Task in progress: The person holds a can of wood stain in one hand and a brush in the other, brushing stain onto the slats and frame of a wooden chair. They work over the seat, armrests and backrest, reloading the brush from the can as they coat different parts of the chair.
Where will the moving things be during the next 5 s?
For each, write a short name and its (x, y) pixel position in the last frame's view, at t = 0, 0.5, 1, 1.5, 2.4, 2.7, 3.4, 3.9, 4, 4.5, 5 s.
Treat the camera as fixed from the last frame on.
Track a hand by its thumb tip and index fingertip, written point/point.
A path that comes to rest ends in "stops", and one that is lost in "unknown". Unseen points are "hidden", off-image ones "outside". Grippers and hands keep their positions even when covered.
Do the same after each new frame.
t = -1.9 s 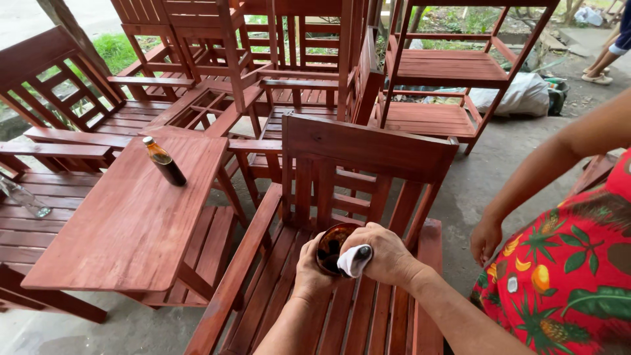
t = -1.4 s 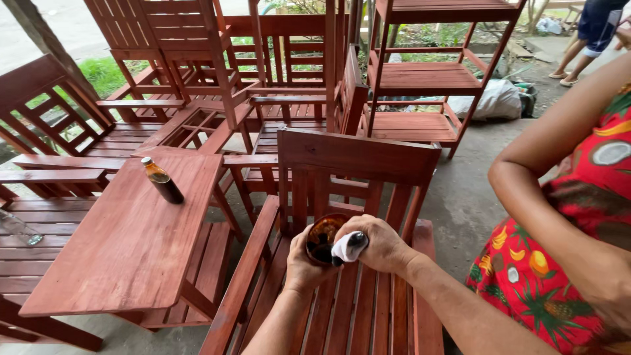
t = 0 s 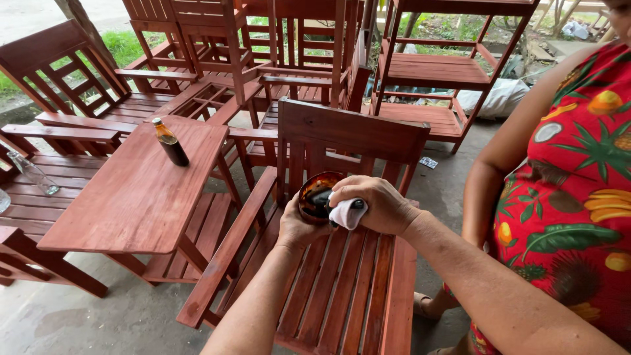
open can of wood stain: (319, 198) (327, 194) (319, 193) (319, 188) (314, 179) (310, 178) (308, 174) (298, 172) stops
paintbrush with white rag: (343, 209) (352, 203) (343, 202) (344, 194) (338, 182) (334, 181) (331, 177) (321, 173) stops
left hand: (338, 221)/(318, 189) (345, 221)/(323, 186) (336, 218)/(316, 183) (337, 215)/(315, 177) (331, 206)/(307, 166) (328, 206)/(306, 168) (324, 200)/(304, 166) (316, 196)/(294, 162) stops
right hand: (343, 218)/(333, 204) (347, 217)/(340, 197) (341, 214)/(332, 197) (340, 202)/(332, 190) (337, 188)/(325, 178) (331, 190)/(322, 177) (328, 188)/(318, 172) (316, 182)/(309, 169) stops

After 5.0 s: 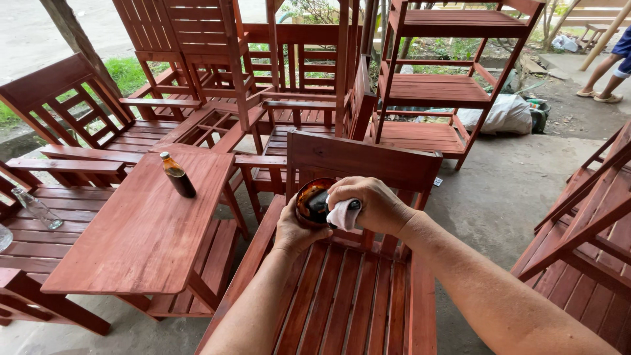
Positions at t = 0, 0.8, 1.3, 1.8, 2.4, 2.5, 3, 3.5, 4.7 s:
open can of wood stain: (315, 204) (307, 208) (307, 210) (313, 213) (305, 211) (304, 211) (304, 199) (317, 190) (297, 176)
paintbrush with white rag: (340, 211) (331, 215) (331, 218) (337, 220) (328, 218) (327, 219) (328, 217) (342, 209) (326, 184)
left hand: (332, 232)/(308, 193) (325, 235)/(302, 195) (323, 238)/(299, 198) (328, 240)/(300, 198) (321, 239)/(295, 199) (320, 238)/(294, 198) (324, 221)/(302, 191) (332, 213)/(313, 176) (312, 204)/(292, 164)
right hand: (337, 221)/(332, 208) (332, 223)/(323, 211) (331, 226)/(322, 215) (335, 227)/(328, 217) (328, 226)/(322, 217) (325, 224)/(319, 216) (321, 228)/(321, 213) (332, 219)/(333, 204) (324, 194)/(317, 184)

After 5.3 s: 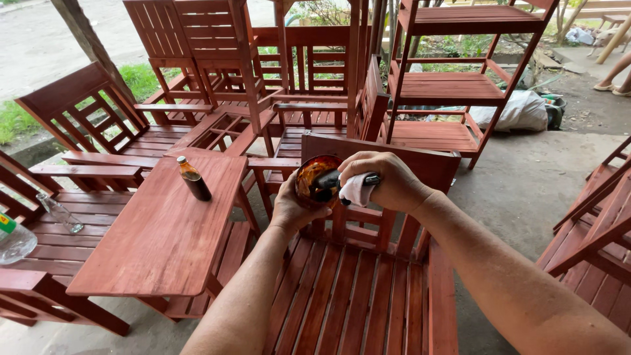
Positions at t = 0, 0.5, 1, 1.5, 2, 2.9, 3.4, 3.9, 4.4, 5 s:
open can of wood stain: (318, 181) (324, 183) (319, 188) (318, 193) (317, 196) (316, 200) (316, 206) (315, 206) (313, 210) (311, 210)
paintbrush with white rag: (352, 185) (358, 184) (353, 190) (352, 196) (350, 199) (350, 206) (349, 213) (346, 212) stops
left hand: (333, 208)/(311, 167) (339, 210)/(310, 166) (337, 215)/(306, 171) (334, 220)/(306, 177) (334, 223)/(302, 179) (335, 227)/(301, 184) (333, 235)/(300, 191) (334, 232)/(298, 189) (332, 235)/(296, 193) (328, 236)/(295, 195)
right hand: (349, 195)/(342, 184) (354, 193)/(348, 185) (348, 203)/(343, 191) (350, 204)/(342, 197) (347, 209)/(341, 201) (350, 213)/(339, 206) (349, 221)/(338, 215) (348, 220)/(336, 213) stops

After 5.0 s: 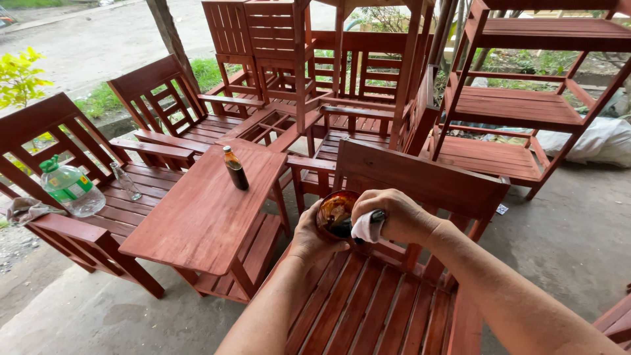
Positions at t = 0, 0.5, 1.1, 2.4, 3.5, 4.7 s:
open can of wood stain: (336, 216) (336, 213) (330, 214) (312, 209) (323, 206) (316, 201)
paintbrush with white rag: (365, 226) (360, 220) (354, 223) (334, 221) (344, 222) (339, 212)
left hand: (349, 245)/(323, 199) (348, 241)/(324, 195) (345, 242)/(318, 195) (329, 238)/(309, 195) (338, 232)/(318, 191) (333, 230)/(311, 188)
right hand: (366, 231)/(355, 224) (361, 227)/(351, 220) (355, 228)/(344, 221) (339, 231)/(325, 217) (342, 231)/(334, 217) (336, 218)/(326, 204)

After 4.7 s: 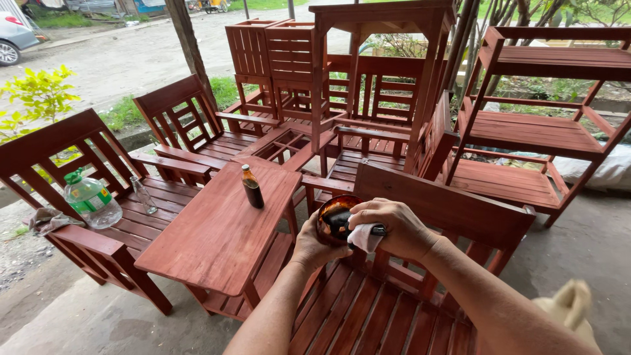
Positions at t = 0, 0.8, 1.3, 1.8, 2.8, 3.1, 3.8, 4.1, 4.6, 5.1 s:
open can of wood stain: (336, 221) (342, 219) (342, 218) (335, 220) (337, 219) (327, 218) (326, 211) (337, 201) (339, 192) (355, 195)
paintbrush with white rag: (362, 233) (370, 232) (369, 236) (361, 241) (369, 232) (360, 231) (358, 225) (366, 214) (355, 202) (371, 206)
left hand: (353, 250)/(330, 207) (357, 246)/(335, 206) (357, 247)/(338, 207) (350, 247)/(332, 207) (353, 248)/(332, 209) (345, 246)/(322, 210) (345, 235)/(322, 201) (352, 225)/(332, 193) (349, 215)/(337, 188) (368, 215)/(353, 187)
right hand: (359, 239)/(350, 225) (369, 242)/(359, 226) (366, 243)/(359, 227) (360, 247)/(351, 232) (362, 241)/(358, 224) (354, 239)/(348, 223) (353, 230)/(348, 217) (360, 219)/(356, 204) (348, 210)/(347, 194) (364, 212)/(367, 201)

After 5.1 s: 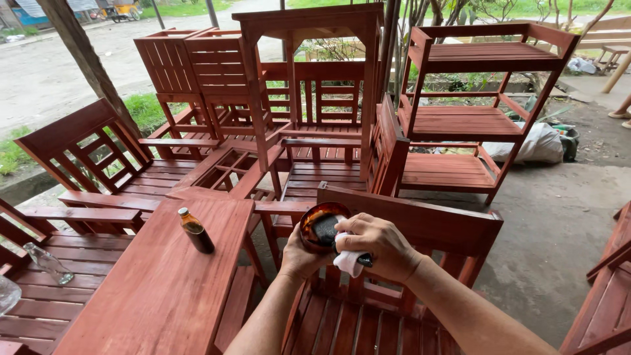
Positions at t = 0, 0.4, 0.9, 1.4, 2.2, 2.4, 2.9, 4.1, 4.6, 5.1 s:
open can of wood stain: (321, 229) (330, 226) (337, 222) (325, 214) (285, 221) (277, 222) (276, 223) (381, 217) (386, 221) (380, 224)
paintbrush with white rag: (347, 253) (363, 246) (383, 205) (398, 184) (363, 188) (357, 187) (360, 188) (513, 218) (528, 211) (517, 225)
left hand: (340, 251)/(317, 219) (348, 251)/(324, 221) (353, 241)/(331, 211) (340, 238)/(319, 207) (298, 244)/(277, 215) (291, 245)/(268, 216) (290, 247)/(268, 217) (394, 243)/(376, 208) (399, 249)/(380, 213) (395, 252)/(375, 217)
right hand: (340, 260)/(342, 248) (353, 258)/(353, 240) (373, 209)/(374, 199) (405, 183)/(403, 182) (369, 182)/(368, 187) (361, 181)/(364, 187) (362, 182)/(370, 187) (519, 216)/(521, 215) (525, 212)/(526, 204) (515, 221)/(516, 218)

